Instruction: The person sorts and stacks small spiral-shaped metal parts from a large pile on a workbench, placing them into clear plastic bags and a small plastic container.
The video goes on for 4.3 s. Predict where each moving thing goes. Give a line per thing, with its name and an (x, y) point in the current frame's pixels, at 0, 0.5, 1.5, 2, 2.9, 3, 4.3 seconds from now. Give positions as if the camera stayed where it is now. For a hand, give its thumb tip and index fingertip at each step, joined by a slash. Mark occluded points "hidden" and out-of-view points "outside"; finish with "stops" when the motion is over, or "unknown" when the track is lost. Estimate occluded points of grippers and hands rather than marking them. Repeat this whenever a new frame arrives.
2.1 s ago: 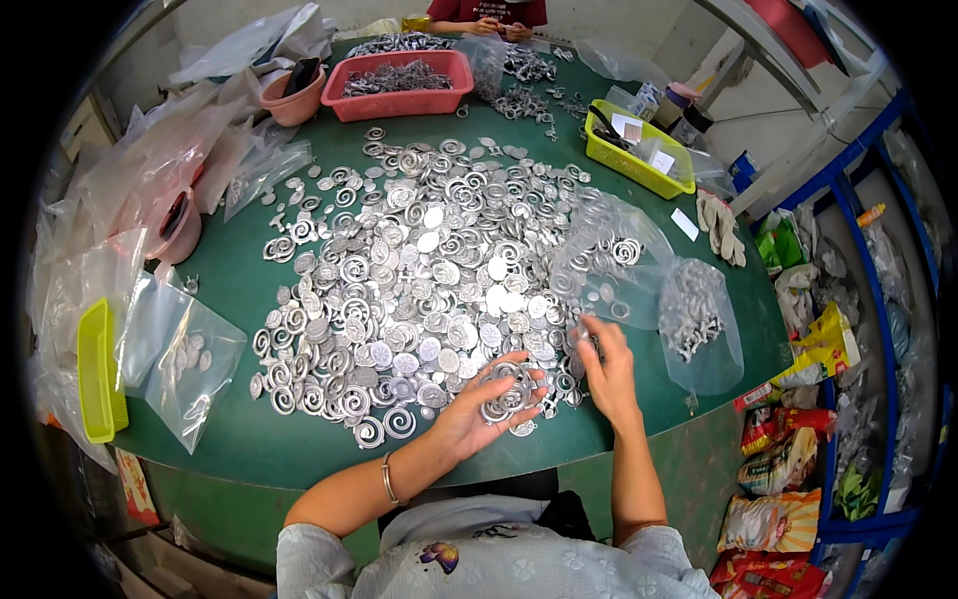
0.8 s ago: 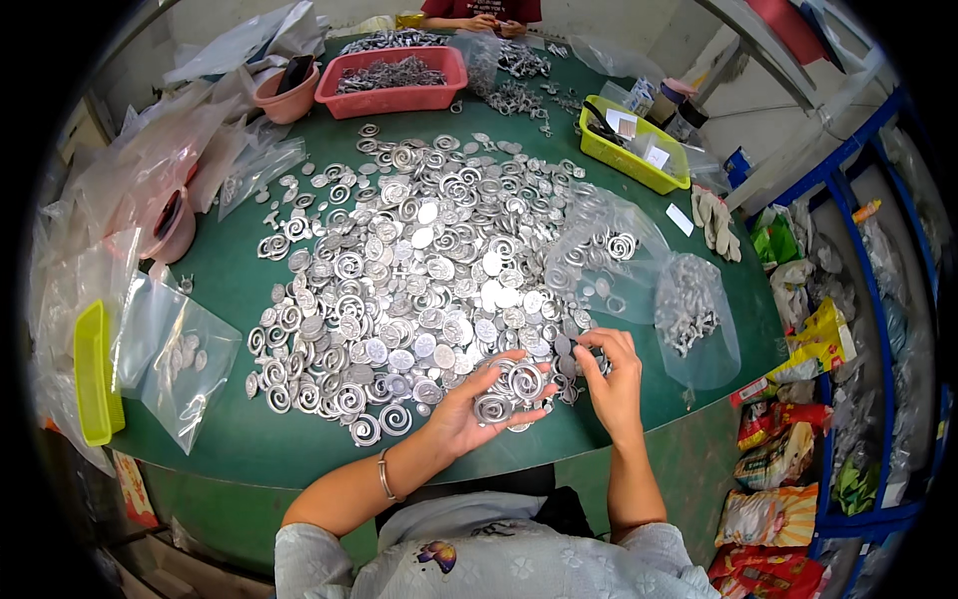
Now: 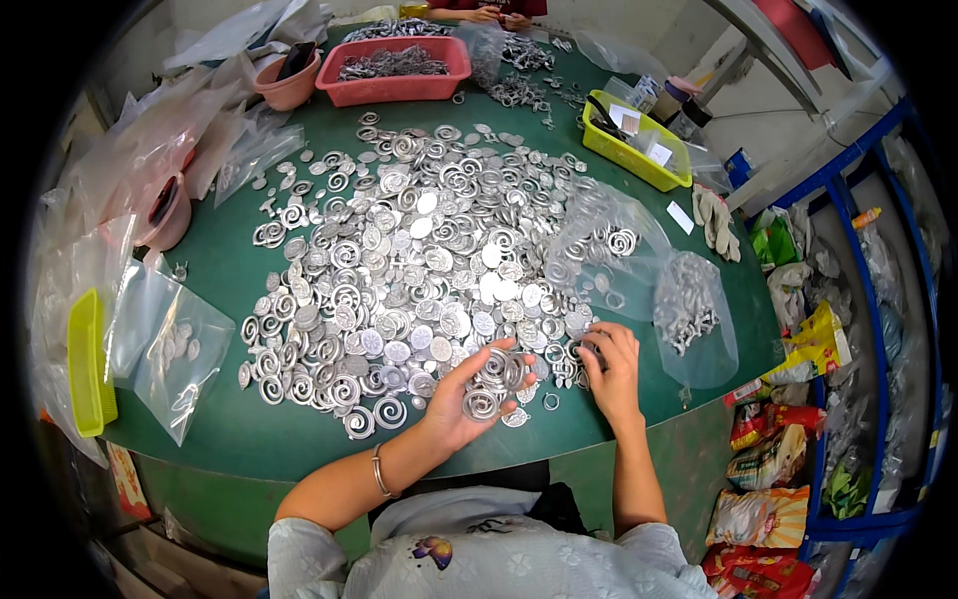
left hand: (480, 348)/(509, 340) (482, 350)/(511, 343) (476, 350)/(522, 349) (477, 355)/(519, 350) (480, 358)/(516, 347) (479, 355)/(514, 345) (368, 424)/(353, 390)
right hand: (580, 355)/(587, 342) (582, 348)/(588, 339) (610, 344)/(613, 341) (560, 378)/(575, 357) (584, 361)/(589, 344) (588, 362)/(592, 346) (423, 400)/(414, 373)

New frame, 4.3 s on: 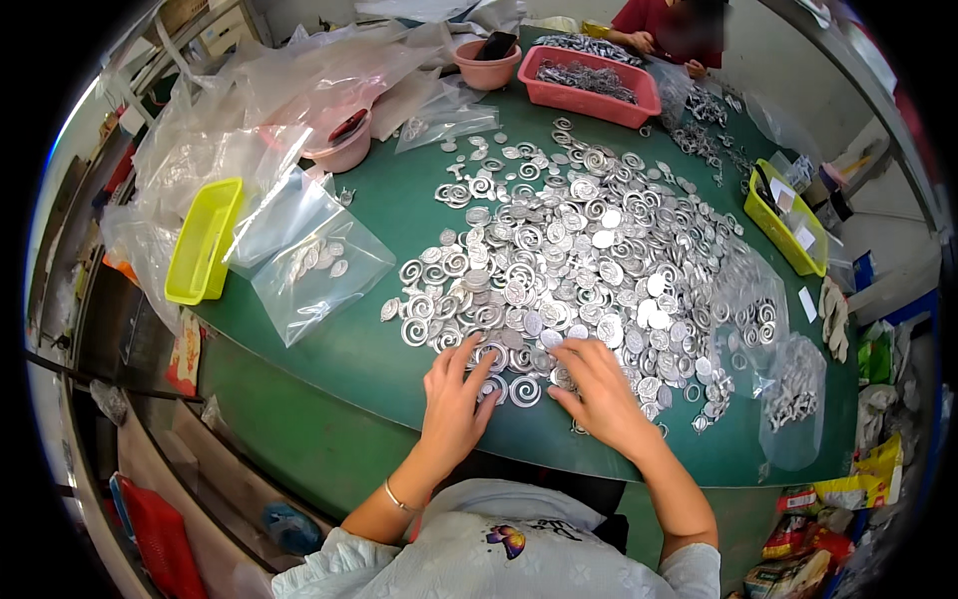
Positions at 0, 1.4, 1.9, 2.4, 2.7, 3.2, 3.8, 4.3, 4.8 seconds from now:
handful of silver metal spirals: hidden (481, 463) (485, 445) (474, 441) (486, 453) (477, 446) (473, 433) (468, 425) (468, 428)
left hand: (494, 395)/(496, 359) (481, 438)/(511, 425) (471, 422)/(503, 412) (458, 422)/(485, 407) (474, 424)/(505, 414) (462, 416)/(494, 399) (454, 404)/(485, 387) stops
right hand: (559, 390)/(561, 363) (530, 404)/(530, 384) (522, 410)/(525, 404) (499, 408)/(502, 396) (493, 357)/(492, 345) (504, 350)/(500, 337) (490, 373)/(491, 362) (503, 321)/(507, 310) (497, 328)/(497, 314)

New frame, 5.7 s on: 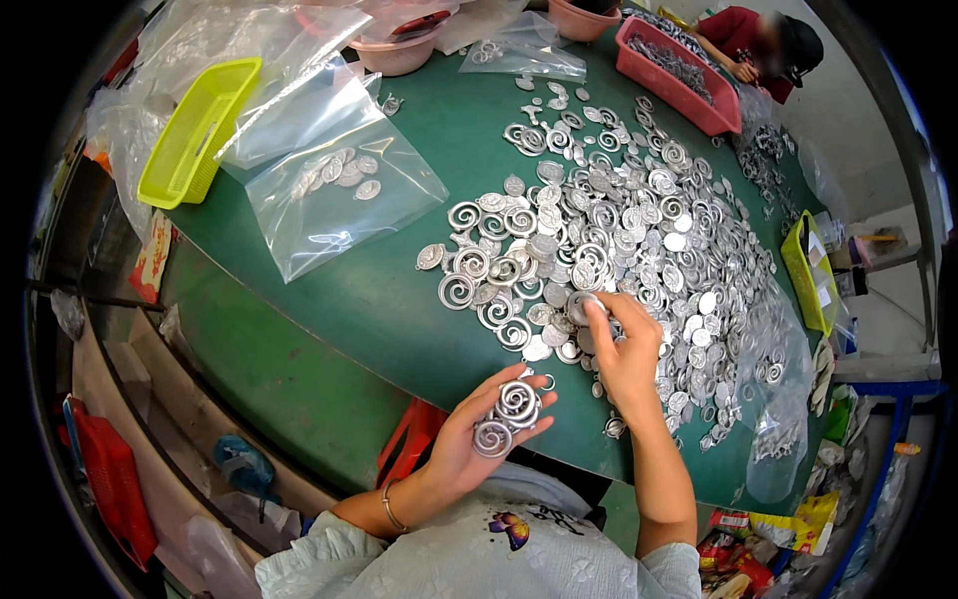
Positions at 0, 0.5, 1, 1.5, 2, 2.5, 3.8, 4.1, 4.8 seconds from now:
handful of silver metal spirals: (507, 416) (521, 417) (527, 396) (523, 400) (523, 393) (541, 386) stops
silver spiral pendant: hidden hidden hidden hidden hidden hidden (623, 319) (607, 377) (633, 363)
left hand: (493, 386)/(522, 364) (508, 387)/(536, 367) (518, 375)/(540, 351) (495, 357)/(540, 355) (505, 350)/(552, 346) (529, 346)/(570, 336) (544, 344)/(577, 321) (541, 348)/(573, 321) (542, 350)/(577, 329)
right hand: (582, 316)/(582, 308) (609, 263)/(617, 263) (593, 328)/(604, 316) (603, 296)/(615, 289) (641, 300)/(647, 291) (614, 333)/(613, 307) (637, 309)/(627, 305) (582, 383)/(591, 363) (627, 340)/(622, 339)

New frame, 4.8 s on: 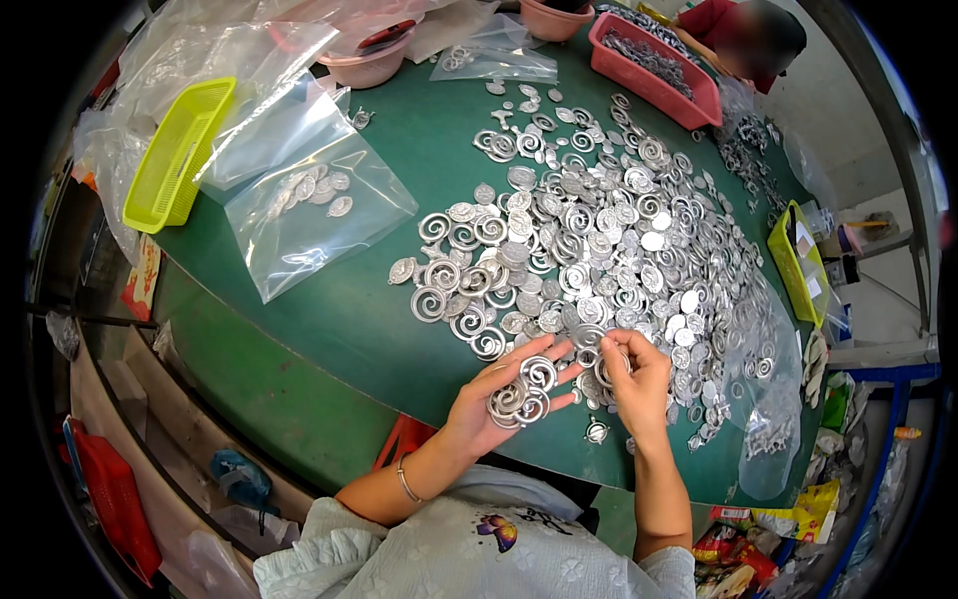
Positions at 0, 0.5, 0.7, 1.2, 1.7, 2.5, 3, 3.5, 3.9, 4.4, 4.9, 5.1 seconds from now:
handful of silver metal spirals: (521, 392) (521, 393) (524, 396) (527, 396) (526, 398) (510, 391) (527, 394) (758, 363) hidden hidden hidden hidden
silver spiral pendant: (611, 367) (617, 371) (604, 395) hidden hidden hidden hidden hidden hidden hidden hidden hidden
silver spiral pendant: (588, 337) (596, 339) (576, 369) (547, 381) hidden hidden hidden hidden hidden hidden hidden hidden
silver spiral pendant: hidden hidden hidden hidden (604, 259) (659, 359) hidden hidden hidden hidden hidden hidden
left hand: (514, 360)/(552, 336) (514, 360)/(551, 333) (516, 362)/(554, 337) (523, 369)/(555, 344) (530, 378)/(555, 345) (503, 368)/(530, 338) (529, 366)/(551, 340) (770, 350)/(767, 341) (675, 422)/(689, 404) (485, 376)/(488, 340) (464, 352)/(472, 329) (463, 343)/(470, 325)
right hand: (603, 344)/(599, 344) (613, 342)/(605, 339) (590, 366)/(582, 360) (578, 327)/(586, 305) (612, 260)/(602, 261) (681, 356)/(674, 345) (703, 395)/(704, 375) (700, 419)/(708, 412) (694, 417)/(693, 412) (554, 385)/(558, 347) (570, 358)/(588, 308) (509, 373)/(511, 339)

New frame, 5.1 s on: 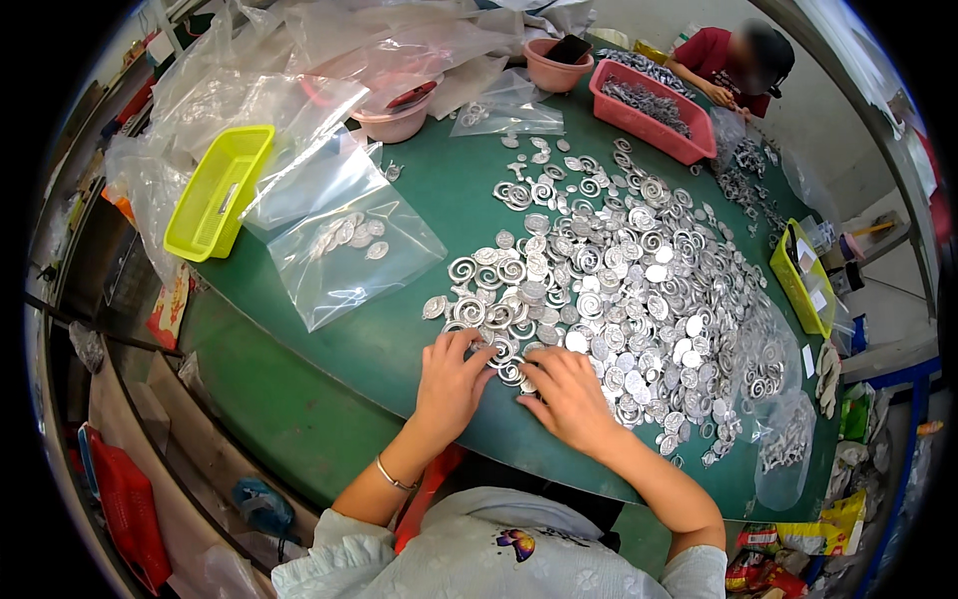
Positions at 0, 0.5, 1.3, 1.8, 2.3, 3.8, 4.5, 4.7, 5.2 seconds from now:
stack of silver metal spirals: hidden hidden (485, 424) (492, 425) (494, 414) (466, 426) (471, 408) (476, 405) (479, 404)
left hand: (487, 373)/(493, 355) (485, 351)/(485, 342) (486, 394)/(515, 380) (501, 394)/(517, 365) (480, 388)/(506, 370) (453, 399)/(477, 379) (452, 385)/(479, 368) (460, 385)/(484, 368) (467, 386)/(486, 364)
right hand: (528, 398)/(530, 367) (563, 361)/(563, 359) (531, 333)/(522, 308) (540, 347)/(540, 332) (527, 375)/(522, 361) (458, 346)/(463, 326) (457, 324)/(454, 300) (449, 325)/(444, 296) (471, 291)/(466, 276)

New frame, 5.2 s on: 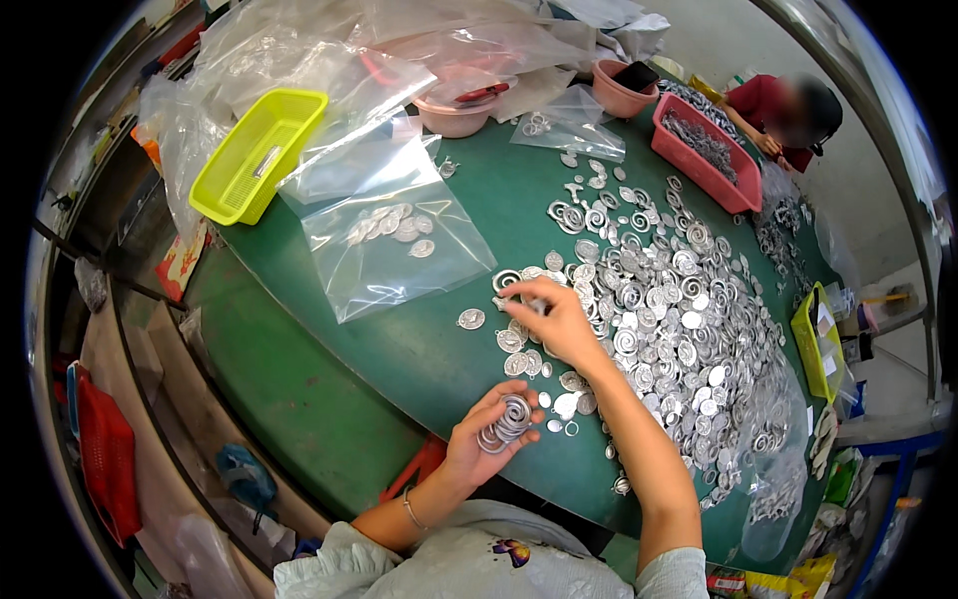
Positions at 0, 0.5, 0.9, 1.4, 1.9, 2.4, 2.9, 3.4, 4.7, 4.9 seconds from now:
stack of silver metal spirals: (504, 424) (499, 423) (478, 414) (472, 409) (489, 418) (495, 419) (500, 421) (498, 427) (553, 431) (555, 432)
small silver metal piece: (501, 302) (504, 297) (641, 363) (775, 510) hidden hidden hidden hidden hidden hidden
left hand: (496, 404)/(517, 385) (488, 405)/(507, 379) (466, 390)/(487, 364) (468, 385)/(490, 359) (479, 399)/(496, 372) (485, 405)/(500, 376) (491, 408)/(505, 379) (488, 406)/(521, 390) (559, 412)/(586, 394) (558, 415)/(586, 395)
right hand: (512, 309)/(509, 292) (506, 299)/(509, 290) (652, 342)/(626, 346) (783, 516)/(779, 514) (725, 408)/(764, 390) (605, 302)/(624, 268) (612, 404)/(623, 371) (620, 339)/(636, 315) (651, 353)/(653, 352) (674, 357)/(678, 358)

